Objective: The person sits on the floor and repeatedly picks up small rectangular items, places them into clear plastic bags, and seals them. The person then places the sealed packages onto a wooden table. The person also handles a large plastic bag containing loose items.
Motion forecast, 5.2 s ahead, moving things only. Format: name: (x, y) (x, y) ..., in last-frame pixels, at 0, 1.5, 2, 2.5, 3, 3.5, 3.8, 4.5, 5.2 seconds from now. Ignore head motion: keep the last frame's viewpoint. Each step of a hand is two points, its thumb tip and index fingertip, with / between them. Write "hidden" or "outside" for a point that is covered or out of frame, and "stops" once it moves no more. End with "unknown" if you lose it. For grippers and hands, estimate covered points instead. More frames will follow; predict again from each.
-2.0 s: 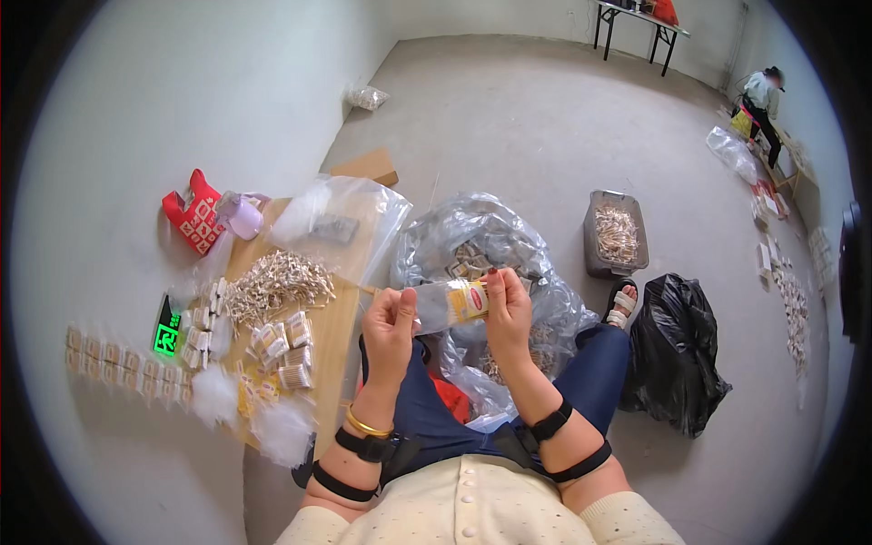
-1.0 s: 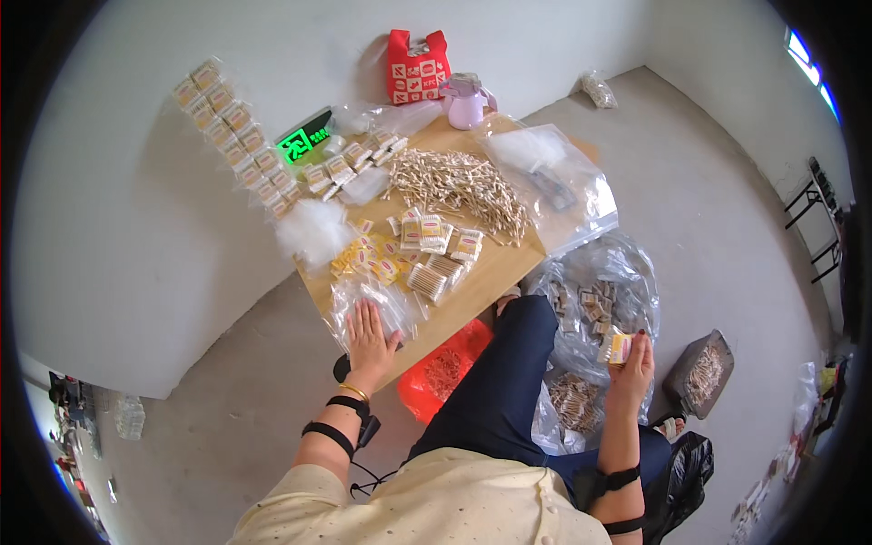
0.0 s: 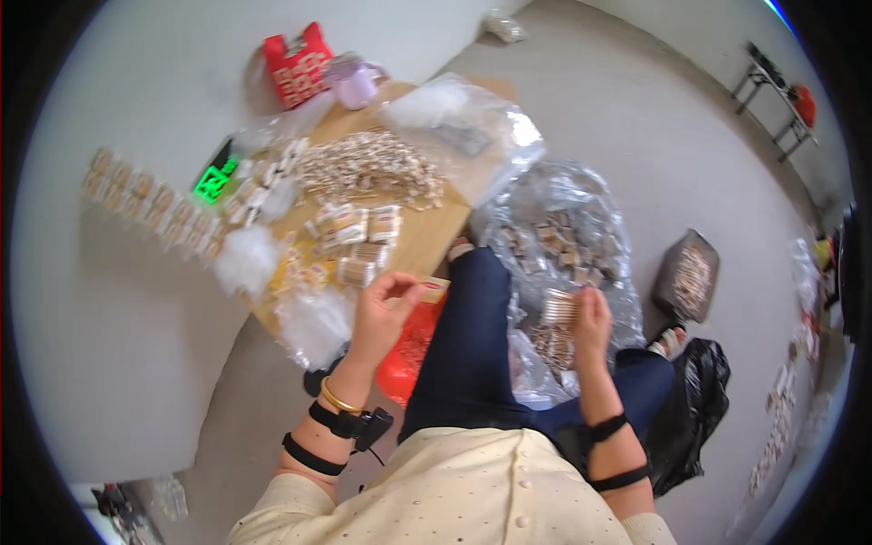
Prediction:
small clear plastic bag: (357, 272) (372, 296) (493, 301) (549, 296) (576, 308) (562, 313) (556, 290) (563, 319) (563, 289)
bunch of cotton swabs: (357, 272) (372, 296) (493, 301) (549, 296) (577, 305) (564, 310) (557, 286) (560, 318) (563, 289)
yellow paper label: hidden hidden (500, 300) hidden hidden hidden hidden (563, 321) (576, 294)
left hand: (422, 288)/(420, 288) (374, 301)/(352, 283) (477, 313)/(496, 304) (529, 316)/(532, 299) (577, 325)/(567, 327) (557, 321)/(546, 325) (569, 331)/(566, 328) (551, 281)/(551, 280) (555, 256)/(553, 286)
right hand: (587, 289)/(574, 297) (584, 330)/(585, 328) (544, 295)/(520, 310) (574, 313)/(579, 318) (570, 340)/(585, 344) (578, 342)/(584, 324) (580, 330)/(583, 322) (607, 329)/(602, 322) (614, 267)/(601, 274)

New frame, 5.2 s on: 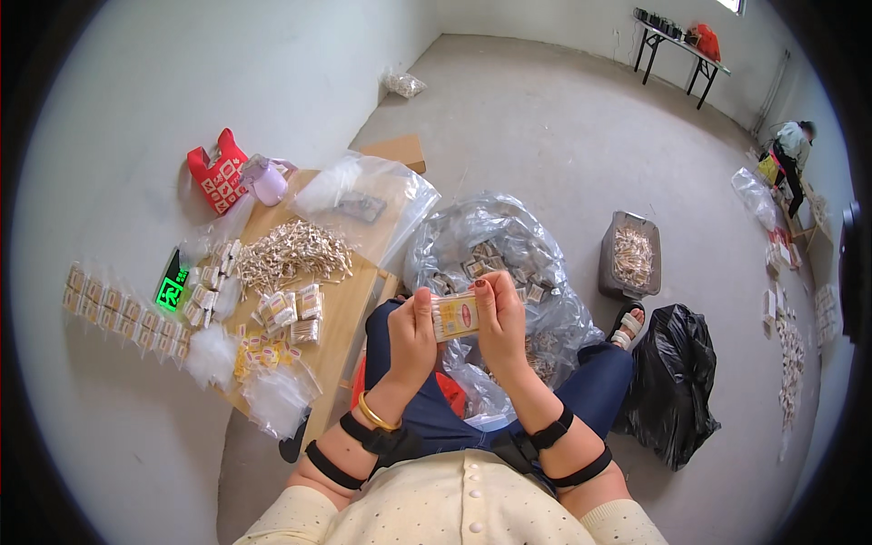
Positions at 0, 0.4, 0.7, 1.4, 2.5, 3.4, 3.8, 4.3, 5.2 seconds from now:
small clear plastic bag: (455, 315) (459, 310) (434, 312) (292, 388) hidden hidden hidden hidden hidden
bunch of cotton swabs: (455, 315) (463, 310) (480, 308) (485, 315) (490, 342) hidden hidden hidden hidden
yellow paper label: (458, 316) (465, 312) (487, 310) (491, 314) (463, 339) hidden hidden hidden hidden
small clear plastic bag: hidden hidden hidden (267, 313) (267, 313) (272, 315) (266, 311) (379, 285) (486, 311)
bunch of cotton swabs: hidden hidden hidden (267, 313) (267, 313) (272, 315) (266, 311) (379, 285) (483, 309)
left hand: (425, 289)/(442, 315) (436, 277)/(435, 300) (392, 284)/(407, 311) (309, 393)/(280, 379) (454, 342)/(448, 335) (269, 329)/(255, 324) (270, 315)/(261, 319) (369, 301)/(373, 282) (472, 328)/(446, 301)
right hand: (482, 281)/(478, 291) (491, 279)/(479, 295) (513, 277)/(495, 291) (508, 284)/(495, 300) (510, 314)/(503, 328) (533, 347)/(535, 348) (520, 347)/(523, 349) (418, 318)/(418, 307) (509, 332)/(516, 331)

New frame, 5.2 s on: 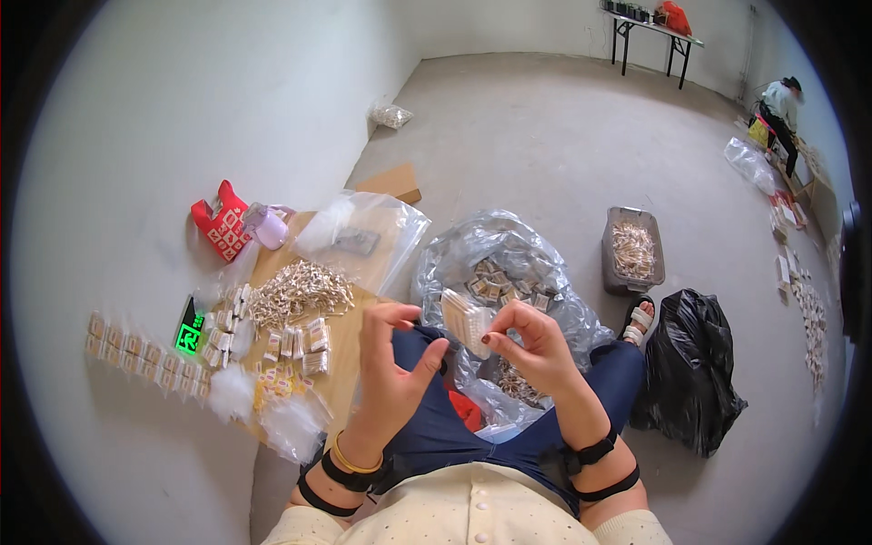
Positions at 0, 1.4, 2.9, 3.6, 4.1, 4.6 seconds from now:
small clear plastic bag: (469, 323) (454, 330) (470, 314) (477, 321) (483, 321) (421, 334)
bunch of cotton swabs: (466, 322) (454, 330) (473, 314) (480, 321) (486, 321) (448, 326)
yellow paper label: hidden (455, 331) (461, 319) (469, 326) (472, 328) (417, 338)
left hand: (447, 339)/(420, 316) (429, 305)/(434, 324) (423, 281)/(428, 300) (417, 299)/(426, 312) (439, 298)/(441, 312) (372, 325)/(382, 329)
right hand: (487, 340)/(494, 338) (477, 297)/(475, 300) (484, 294)/(475, 293) (503, 289)/(483, 301) (499, 291)/(484, 304) (453, 294)/(446, 311)

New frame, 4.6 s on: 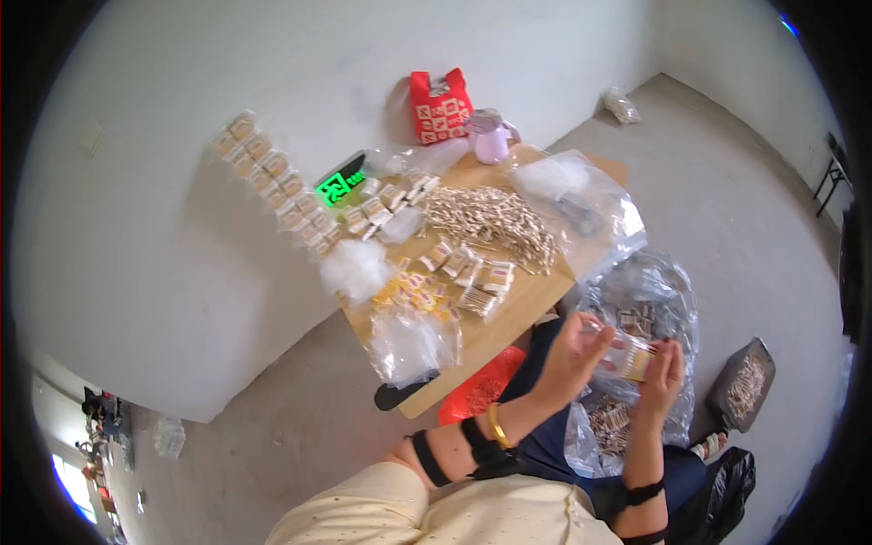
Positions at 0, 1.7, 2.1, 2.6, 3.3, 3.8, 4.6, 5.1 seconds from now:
bunch of cotton swabs: (628, 357) (592, 381) (635, 425) hidden hidden hidden hidden hidden
yellow paper label: (619, 360) (582, 367) (401, 301) (377, 303) hidden hidden hidden hidden
small clear plastic bag: hidden hidden hidden hidden (353, 215) (363, 192) (626, 352) (639, 354)
bunch of cotton swabs: hidden hidden hidden hidden (353, 215) (363, 192) (626, 352) (638, 357)
left hand: (600, 326)/(598, 331) (571, 369)/(565, 365) (405, 301)/(402, 299) (372, 299)/(366, 296) (373, 228)/(363, 203) (371, 192)/(366, 176) (615, 364)/(657, 340) (620, 345)/(644, 320)
right hand: (666, 340)/(649, 350) (614, 360)/(609, 371) (652, 408)/(646, 420) (642, 434)/(650, 432) (638, 445)/(640, 447) (630, 419)/(630, 423) (643, 331)/(627, 344) (680, 343)/(669, 346)

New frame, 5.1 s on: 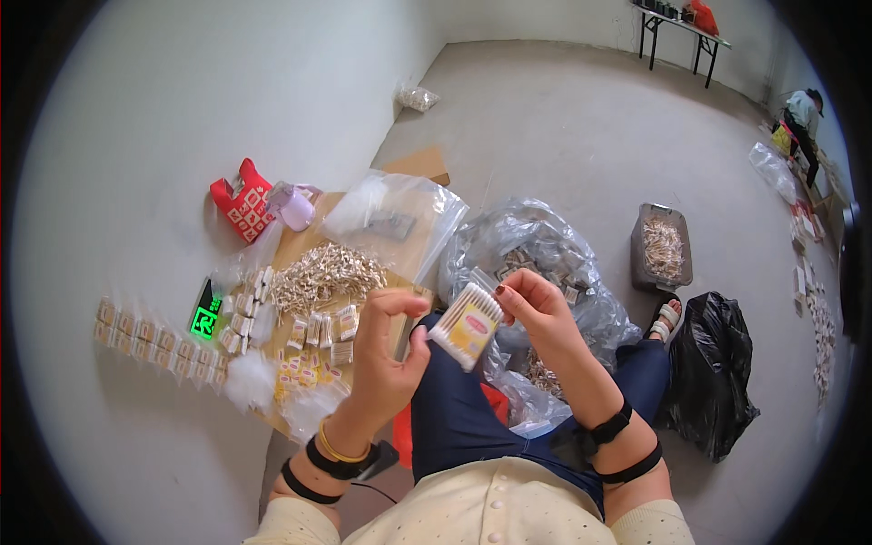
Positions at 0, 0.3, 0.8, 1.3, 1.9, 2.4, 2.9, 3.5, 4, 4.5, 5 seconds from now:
small clear plastic bag: (467, 323) (482, 313) (508, 300) (511, 330) (489, 313) (484, 314) (490, 314) (499, 315) (505, 314) (510, 315) (466, 326)
bunch of cotton swabs: (467, 326) (480, 316) (509, 297) (511, 330) (488, 313) (487, 314) (494, 313) (504, 313) (511, 313) (537, 311) (543, 306)
yellow paper label: (470, 330) (473, 326) hidden hidden (480, 319) (486, 319) (495, 317) (505, 318) (511, 318) (542, 313) (549, 308)
left hand: (425, 331)/(422, 302) (428, 338)/(439, 319) (490, 335)/(486, 338) (488, 352)/(486, 352) (446, 299)/(471, 316) (463, 297)/(455, 318) (467, 294)/(464, 303) (469, 288)/(470, 303) (487, 283)/(474, 296) (486, 284)/(483, 299) (427, 304)/(429, 316)
right hand: (504, 288)/(498, 296) (522, 301)/(519, 300) (503, 346)/(513, 339) (538, 326)/(538, 324) (530, 285)/(519, 291) (512, 284)/(507, 297) (523, 281)/(511, 297) (533, 281)/(520, 294) (536, 288)/(531, 301) (564, 278)/(553, 297) (570, 280)/(558, 294)

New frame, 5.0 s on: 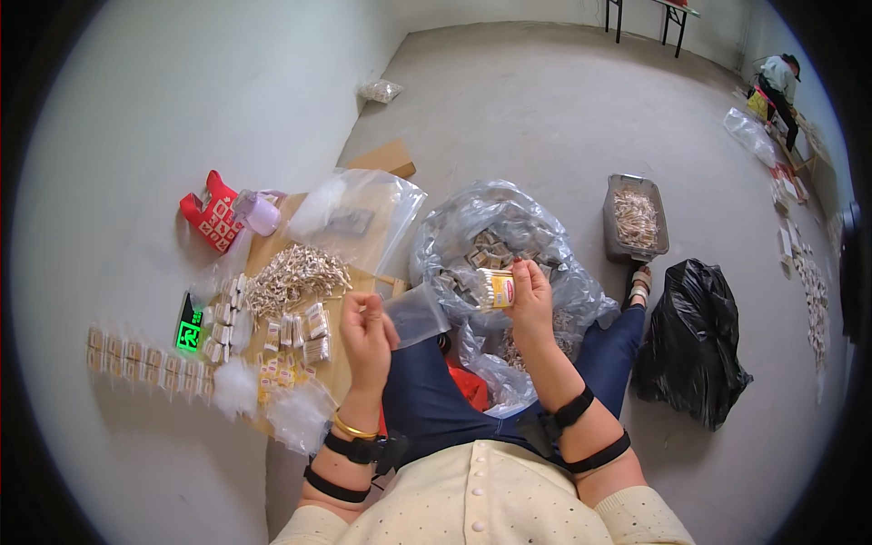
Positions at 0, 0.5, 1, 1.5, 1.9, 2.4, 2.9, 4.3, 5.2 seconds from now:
small clear plastic bag: (414, 315) (295, 405) hidden hidden hidden hidden hidden hidden hidden
bunch of cotton swabs: (495, 287) (561, 305) (506, 323) (551, 330) hidden hidden hidden hidden hidden
yellow paper label: (501, 289) (568, 304) (501, 330) (377, 370) (302, 413) (311, 417) (270, 382) hidden hidden
left hand: (373, 296)/(378, 308) (274, 388)/(257, 388) (507, 345)/(495, 319) (373, 369)/(366, 365) (298, 412)/(284, 407) (311, 414)/(302, 413) (274, 387)/(257, 382) (302, 413)/(265, 394) (299, 422)/(294, 421)
right hand: (521, 259)/(510, 274) (583, 281)/(574, 293) (520, 301)/(519, 311) (564, 316)/(567, 317) (529, 318)/(533, 318) (444, 326)/(448, 325) (447, 326)/(452, 323) (362, 408)/(343, 396) (351, 422)/(317, 408)

